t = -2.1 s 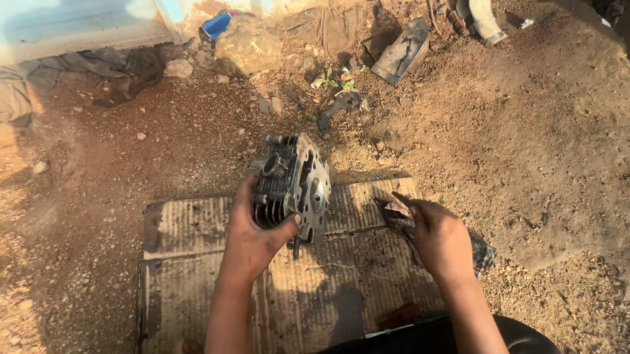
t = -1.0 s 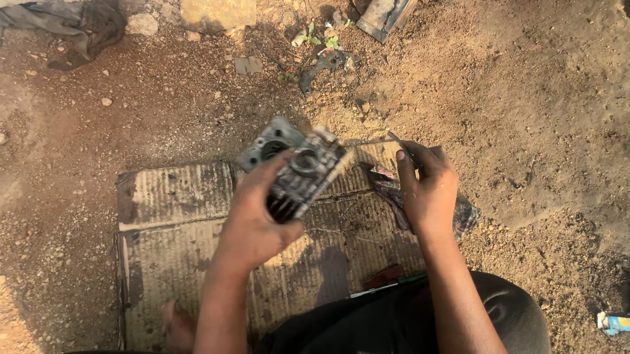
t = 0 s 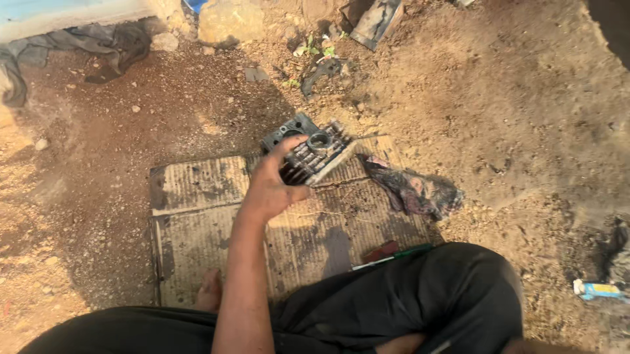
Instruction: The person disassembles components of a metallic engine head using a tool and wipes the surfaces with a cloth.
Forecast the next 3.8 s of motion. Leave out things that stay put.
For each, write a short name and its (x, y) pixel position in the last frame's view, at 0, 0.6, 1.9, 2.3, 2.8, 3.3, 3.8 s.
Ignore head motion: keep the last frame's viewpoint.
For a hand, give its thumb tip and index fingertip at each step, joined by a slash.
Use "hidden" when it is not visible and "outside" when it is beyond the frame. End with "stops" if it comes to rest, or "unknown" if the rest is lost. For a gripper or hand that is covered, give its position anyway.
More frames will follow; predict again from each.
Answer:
finned metal engine cylinder head: (306, 150) (305, 162) (324, 145) stops
flat metal scraper blade: hidden (427, 184) (368, 149) (364, 157) (366, 152) (371, 146) (363, 168)
left hand: (309, 194)/(307, 141) (309, 208)/(314, 148) (327, 150)/(323, 133) (326, 148)/(324, 131) (326, 151)/(324, 131) (328, 155)/(326, 133) (330, 155)/(326, 131)
right hand: (475, 278)/(473, 266) (435, 199)/(433, 182) (365, 150)/(379, 164) (367, 151)/(376, 167) (362, 156)/(373, 172) (369, 151)/(379, 168) (366, 156)/(373, 166)

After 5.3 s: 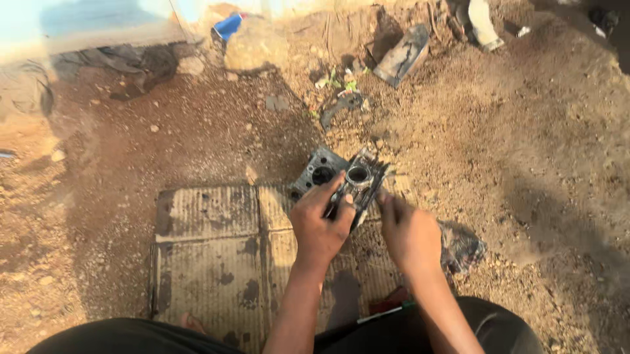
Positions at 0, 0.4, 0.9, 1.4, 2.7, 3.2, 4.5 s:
finned metal engine cylinder head: (340, 185) (344, 182) (346, 177) (362, 187) (359, 188) (354, 183) (360, 182)
flat metal scraper blade: (382, 197) (417, 199) (416, 190) (423, 187) (427, 179) (385, 210) (435, 174)
left hand: (346, 197)/(342, 173) (347, 191)/(345, 169) (351, 186)/(348, 165) (373, 205)/(371, 179) (370, 199)/(372, 186) (357, 190)/(363, 178) (367, 197)/(368, 182)
right hand: (380, 203)/(386, 215) (424, 192)/(412, 203) (418, 189)/(411, 195) (424, 186)/(413, 193) (419, 186)/(434, 187) (390, 221)/(391, 215) (436, 180)/(434, 169)

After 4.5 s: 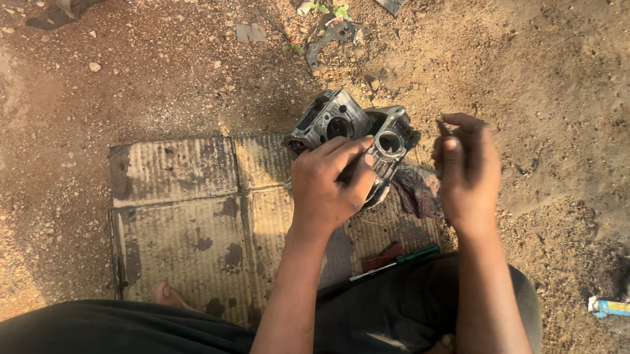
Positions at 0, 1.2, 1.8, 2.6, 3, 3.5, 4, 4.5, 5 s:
left hand: (364, 161)/(366, 142) (336, 141)/(327, 141) (338, 146)/(329, 146) (340, 148)/(330, 144) (340, 141)/(332, 141) (338, 137)/(330, 139) stops
right hand: (445, 140)/(443, 126) (417, 143)/(406, 135) (412, 146)/(398, 138) (411, 142)/(404, 142) (410, 141)/(404, 141) (412, 148)/(404, 146) (405, 140)/(403, 139) (405, 147)/(403, 140) (399, 142)/(402, 138)

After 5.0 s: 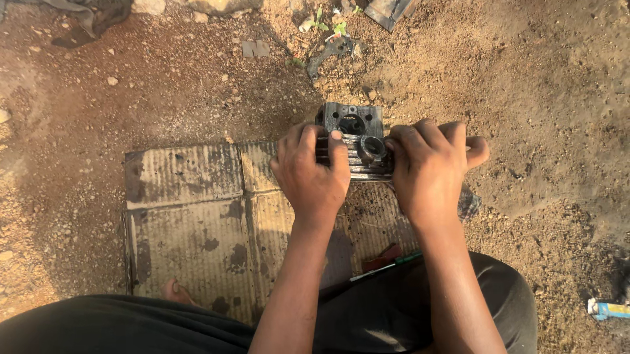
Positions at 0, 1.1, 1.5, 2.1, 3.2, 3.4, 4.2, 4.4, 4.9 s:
right hand: (392, 142)/(394, 138) (400, 142)/(396, 134) (411, 143)/(394, 139) (407, 146)/(393, 142) (406, 148)/(393, 143) (410, 153)/(395, 144) (419, 147)/(412, 128) (408, 152)/(393, 130) (402, 148)/(391, 141)

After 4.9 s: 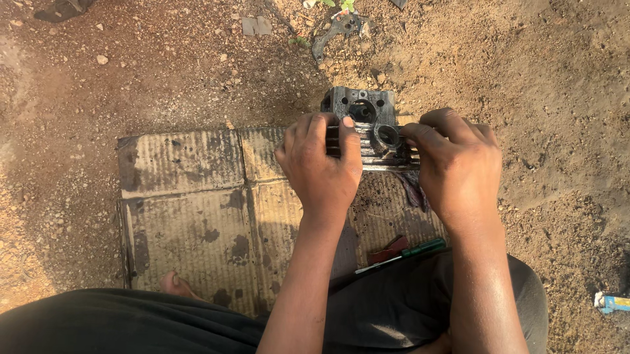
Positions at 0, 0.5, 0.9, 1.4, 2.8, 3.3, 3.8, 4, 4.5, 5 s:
flat metal scraper blade: (415, 140) (409, 147) (405, 154) (407, 161) (410, 157) (440, 136) (450, 131) (457, 128) (431, 161) (423, 152)
left hand: (347, 125)/(336, 125) (346, 128)/(336, 126) (346, 128)/(336, 127) (345, 141)/(339, 137) (352, 147)/(340, 141) (355, 151)/(341, 140) (353, 149)/(341, 139) (354, 147)/(341, 137) (353, 145)/(342, 138) (337, 132)/(334, 128)
right hand: (416, 136)/(405, 129) (409, 162)/(415, 146) (407, 166)/(415, 154) (414, 167)/(420, 173) (413, 170)/(416, 164) (434, 150)/(443, 134) (438, 135)/(454, 111) (450, 131)/(475, 122) (450, 126)/(451, 136) (427, 145)/(424, 134)

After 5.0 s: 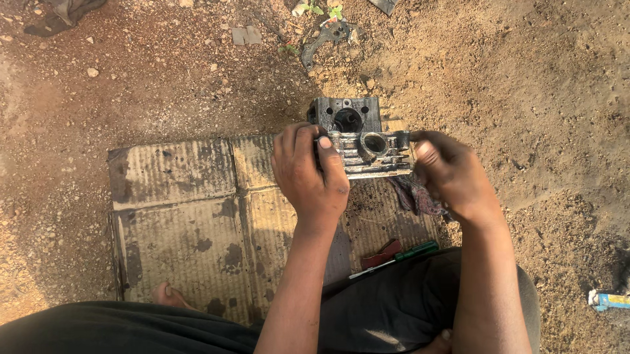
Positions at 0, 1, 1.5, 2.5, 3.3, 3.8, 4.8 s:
finned metal engine cylinder head: (353, 141) (353, 128) stops
flat metal scraper blade: (412, 155) (415, 147) (417, 142) (450, 143) (439, 137) (441, 137) (440, 122)
left hand: (325, 139)/(323, 135) (317, 130)/(317, 131) (359, 149)/(338, 112) (377, 173)/(340, 100) (370, 165)/(343, 112) stops
right hand: (416, 149)/(414, 138) (403, 150)/(443, 129) (424, 159)/(420, 141) (421, 142)/(430, 137) (417, 135)/(428, 141) (427, 132)/(434, 134) (432, 123)/(434, 115)

